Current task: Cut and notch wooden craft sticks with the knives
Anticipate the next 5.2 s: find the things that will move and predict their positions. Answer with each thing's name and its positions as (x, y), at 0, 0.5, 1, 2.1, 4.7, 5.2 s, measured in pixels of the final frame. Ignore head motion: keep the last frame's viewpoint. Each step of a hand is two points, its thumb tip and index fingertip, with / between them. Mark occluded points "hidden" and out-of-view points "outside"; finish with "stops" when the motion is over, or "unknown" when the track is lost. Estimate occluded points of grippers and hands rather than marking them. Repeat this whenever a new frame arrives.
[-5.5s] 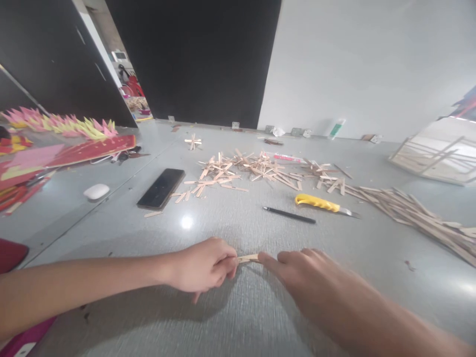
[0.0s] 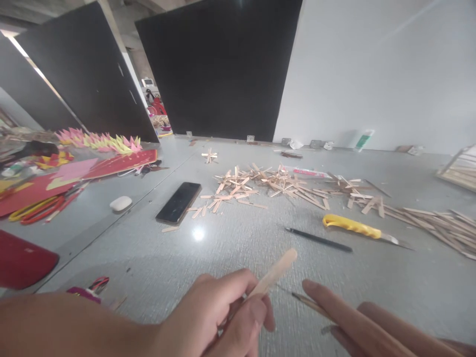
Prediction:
wooden craft stick with pen marks: hidden (287, 322) (293, 329) (290, 310) (265, 259) (263, 253)
slim gold craft knife: hidden (322, 300) (326, 286) (326, 281) (332, 241) (306, 284)

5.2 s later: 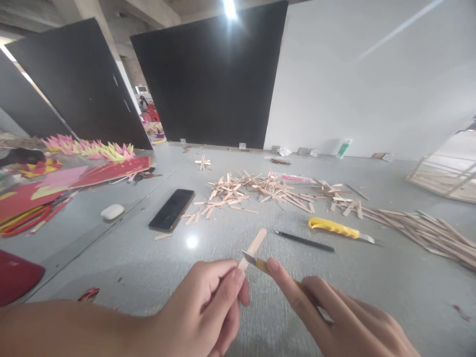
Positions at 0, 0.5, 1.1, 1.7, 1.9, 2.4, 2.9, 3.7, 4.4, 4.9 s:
wooden craft stick with pen marks: (250, 254) (255, 259) (255, 266) (244, 287) (242, 279) (243, 277) (243, 273) (240, 288) (244, 280) (245, 278)
slim gold craft knife: (286, 281) (284, 277) (282, 274) (274, 288) (275, 281) (268, 281) (258, 283) (263, 283) (266, 276) (265, 276)
left hand: (246, 262)/(242, 306) (252, 266)/(254, 303) (262, 291)/(261, 267) (255, 260)/(248, 278) (253, 258)/(248, 274) (251, 260)/(245, 273) (248, 254)/(242, 268) (250, 260)/(242, 274) (257, 253)/(242, 263) (255, 251)/(242, 262)
right hand: (291, 353)/(274, 262) (329, 230)/(306, 211) (291, 283)/(271, 263) (292, 297)/(266, 275) (291, 293)/(266, 269) (298, 298)/(267, 272) (284, 296)/(256, 276) (281, 291)/(254, 274) (287, 286)/(259, 266) (286, 288)/(258, 269)

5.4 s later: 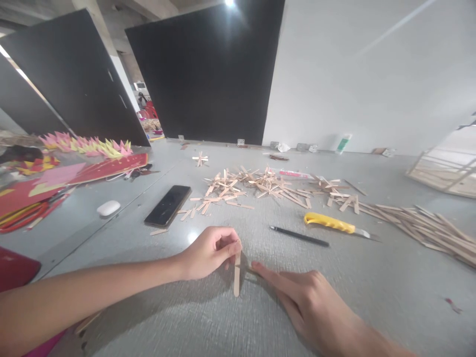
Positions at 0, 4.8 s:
wooden craft stick with pen marks: (237, 272) (256, 292)
left hand: (249, 247)/(237, 257) (243, 292)/(231, 313)

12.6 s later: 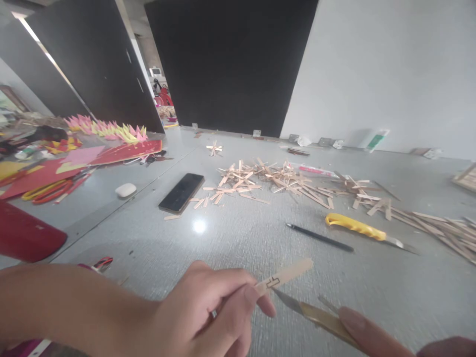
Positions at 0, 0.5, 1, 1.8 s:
wooden craft stick with pen marks: (280, 278) (279, 276) (281, 283) (274, 259)
left hand: (262, 276)/(266, 318) (262, 276)/(262, 324) (267, 279)/(259, 311) (265, 263)/(257, 294)

